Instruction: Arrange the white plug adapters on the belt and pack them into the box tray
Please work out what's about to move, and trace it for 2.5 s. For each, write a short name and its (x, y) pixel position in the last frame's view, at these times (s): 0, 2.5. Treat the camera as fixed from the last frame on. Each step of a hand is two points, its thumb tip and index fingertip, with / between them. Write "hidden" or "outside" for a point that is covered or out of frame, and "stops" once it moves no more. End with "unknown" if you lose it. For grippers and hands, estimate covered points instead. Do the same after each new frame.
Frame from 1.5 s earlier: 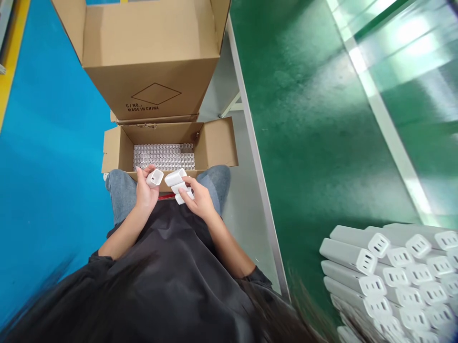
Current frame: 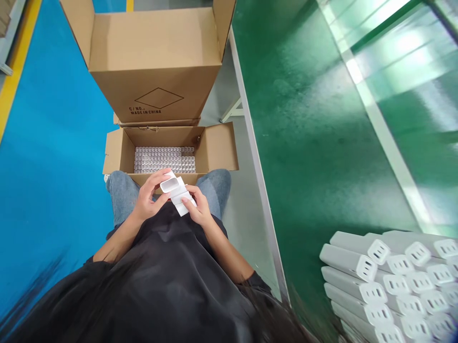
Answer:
stack of white plug adapters: (182, 198) (172, 197)
left hand: (171, 195)/(167, 178) (167, 182)/(170, 187)
right hand: (182, 198)/(181, 190) (179, 210)/(171, 202)

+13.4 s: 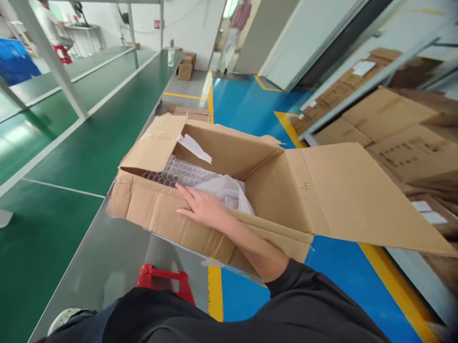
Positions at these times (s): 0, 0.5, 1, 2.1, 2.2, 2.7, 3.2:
large white foam sheet: (225, 192) (220, 194) (181, 190) outside outside outside hidden
right hand: (178, 206)/(177, 185) (210, 187)/(208, 183) (180, 209)/(186, 202) outside outside outside outside

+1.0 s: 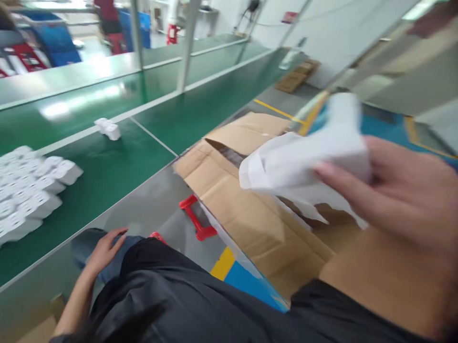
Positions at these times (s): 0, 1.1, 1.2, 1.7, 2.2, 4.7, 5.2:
large white foam sheet: (304, 157) outside outside outside outside outside outside
narrow white foam strip: hidden (75, 291) (84, 280) hidden hidden outside outside
left hand: (127, 237)/(130, 234) outside outside outside outside unknown
right hand: (309, 165)/(302, 169) outside outside outside outside outside unknown

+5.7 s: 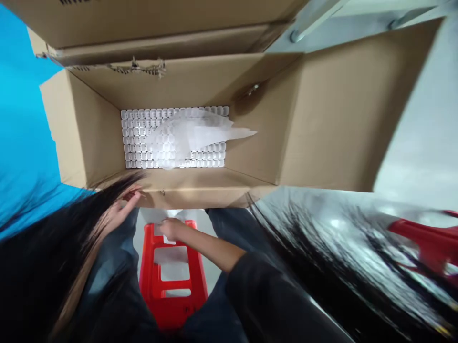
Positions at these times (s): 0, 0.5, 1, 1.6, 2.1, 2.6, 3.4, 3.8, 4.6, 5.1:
large white foam sheet: (188, 136) (198, 133) (183, 137) (169, 140) (171, 143) (184, 145) (185, 136) (173, 136) (165, 136) (168, 138)
narrow white foam strip: (183, 208) (189, 201) (199, 174) (216, 173) (204, 187) (195, 192) (191, 195) (222, 189) (234, 204) (234, 195)
left hand: (140, 196)/(143, 190) (188, 158)/(186, 135) (166, 147)/(163, 140) (183, 155)/(179, 152) (151, 139)/(146, 138) (160, 141)/(159, 131) (152, 144)/(156, 129) (145, 144)/(152, 137) (150, 121)/(156, 114) (149, 159)/(150, 140)

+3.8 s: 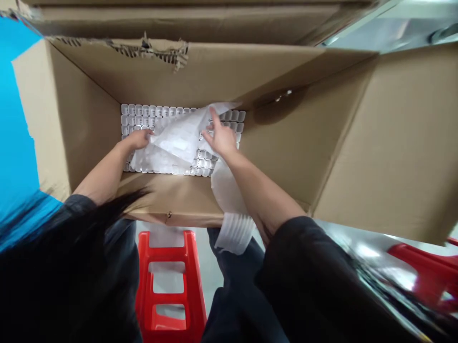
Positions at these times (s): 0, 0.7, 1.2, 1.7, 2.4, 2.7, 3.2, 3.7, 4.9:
large white foam sheet: (179, 138) (169, 138) stops
narrow white foam strip: (230, 205) (242, 222) (241, 210) (248, 208) (232, 135) (234, 139) (235, 139) (238, 142) hidden
left hand: (145, 144)/(153, 137) (153, 118)/(160, 111) (147, 161)/(151, 139) (150, 154)/(148, 136) (208, 167)/(213, 155) (198, 173)/(209, 173) (203, 177)/(212, 180) (217, 181)/(226, 181) (157, 262)/(186, 248)
right hand: (204, 133)/(211, 108) (193, 165)/(195, 163) (208, 165)/(205, 155) (212, 170)/(209, 163) (249, 109)/(245, 95) (255, 114)/(244, 103) (232, 138)/(231, 125) (237, 129)/(233, 113) unknown

